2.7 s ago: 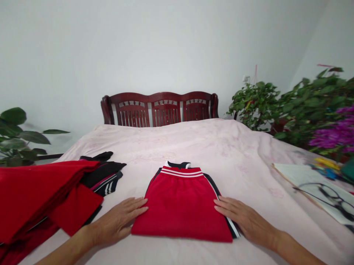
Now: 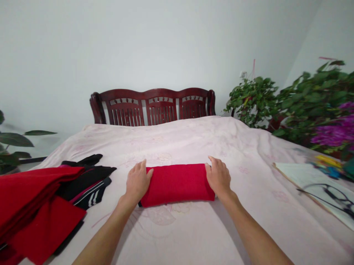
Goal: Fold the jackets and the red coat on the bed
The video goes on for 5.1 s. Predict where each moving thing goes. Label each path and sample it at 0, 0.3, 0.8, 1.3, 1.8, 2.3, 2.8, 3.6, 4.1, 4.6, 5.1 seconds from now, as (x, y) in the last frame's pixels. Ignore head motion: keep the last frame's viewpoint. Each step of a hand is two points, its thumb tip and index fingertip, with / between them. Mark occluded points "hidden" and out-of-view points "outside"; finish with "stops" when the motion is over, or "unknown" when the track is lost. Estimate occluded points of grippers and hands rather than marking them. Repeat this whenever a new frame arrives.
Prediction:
left hand: (153, 169)/(148, 161) (174, 176)/(172, 166) (164, 195)/(162, 176) (156, 202)/(159, 182) (150, 202)/(159, 181) (148, 203)/(158, 181) (148, 203)/(157, 180) (148, 203)/(157, 181) (148, 202)/(157, 180) (148, 203)/(156, 180) (151, 201)/(153, 178)
right hand: (204, 163)/(205, 158) (180, 175)/(180, 166) (186, 171)/(185, 167) (188, 168)/(186, 169) (189, 168)/(187, 170) (196, 166)/(194, 171) stops

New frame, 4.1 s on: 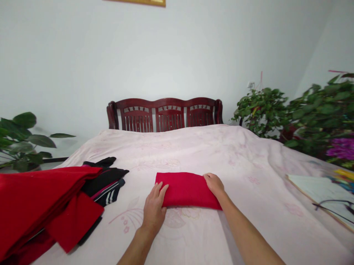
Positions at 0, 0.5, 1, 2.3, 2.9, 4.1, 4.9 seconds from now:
red and navy track jacket: (186, 190) (186, 190) (186, 190) (186, 226) (176, 197) outside outside
left hand: (159, 206)/(168, 185) (159, 206)/(167, 185) (162, 205)/(164, 183) (166, 193)/(165, 196) (159, 184)/(155, 183) outside outside
right hand: (206, 175)/(203, 179) (205, 174)/(203, 179) (204, 174)/(203, 179) (198, 189)/(198, 184) (191, 181)/(193, 176) outside (202, 193)/(204, 186)

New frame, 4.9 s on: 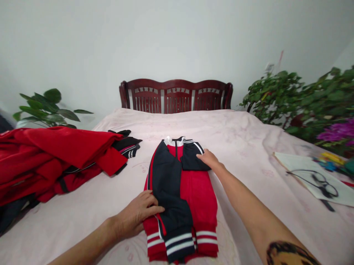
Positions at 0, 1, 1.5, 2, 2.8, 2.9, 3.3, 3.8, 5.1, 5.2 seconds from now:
red and navy track jacket: (180, 195) (178, 188) (180, 179) (176, 165) (176, 164) (176, 164) (175, 163) (175, 159) (174, 168) (174, 163)
left hand: (153, 219)/(167, 211) (155, 166)/(156, 162) (166, 152)/(164, 154) (163, 133)/(161, 133) (146, 179)/(158, 174) (150, 178)/(161, 174) (155, 179)/(160, 176) (158, 155)/(160, 160) (142, 175)/(147, 171) (144, 163)/(148, 163)
right hand: (198, 156)/(200, 152) (207, 191)/(199, 190) (197, 151)/(199, 149) (195, 132)/(195, 131) (202, 182)/(191, 177) (197, 179)/(186, 175) (193, 179)/(188, 178) (193, 159)/(190, 159) (212, 179)/(201, 170) (209, 169)/(202, 160)

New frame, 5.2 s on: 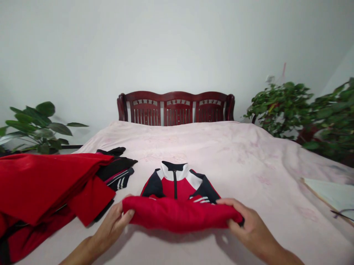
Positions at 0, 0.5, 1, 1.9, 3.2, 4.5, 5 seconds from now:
red and navy track jacket: (178, 206) (176, 176) (176, 176) (177, 177) (245, 173) stops
red buttoned coat: (41, 180) (41, 180) (41, 180) (41, 180) (41, 180) (41, 180) outside
left hand: (134, 208)/(140, 204) (160, 166)/(157, 157) (162, 177)/(161, 169) (149, 182)/(148, 175) (150, 188)/(152, 184) (148, 207)/(152, 194) (4, 180)/outside
right hand: (230, 218)/(218, 202) (196, 167)/(196, 159) (194, 176)/(196, 168) (193, 175)/(189, 174) (263, 151)/(268, 151) (216, 195)/(213, 185) unknown

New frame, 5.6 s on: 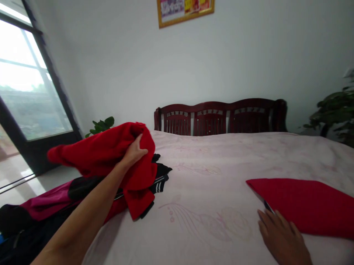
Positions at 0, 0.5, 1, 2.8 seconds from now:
red buttoned coat: (111, 149) (191, 181) (192, 187) (206, 208)
left hand: (146, 151)/(144, 135) (178, 185)/(181, 179) (183, 201)/(188, 193) (169, 185)/(170, 178)

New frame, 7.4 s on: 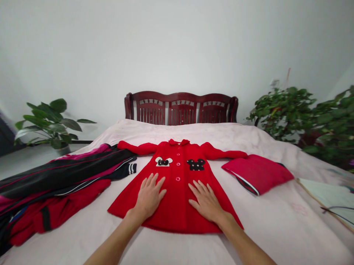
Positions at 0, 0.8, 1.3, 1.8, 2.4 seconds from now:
left hand: (162, 190)/(163, 178) (169, 202)/(171, 187) (168, 201)/(171, 187) unknown

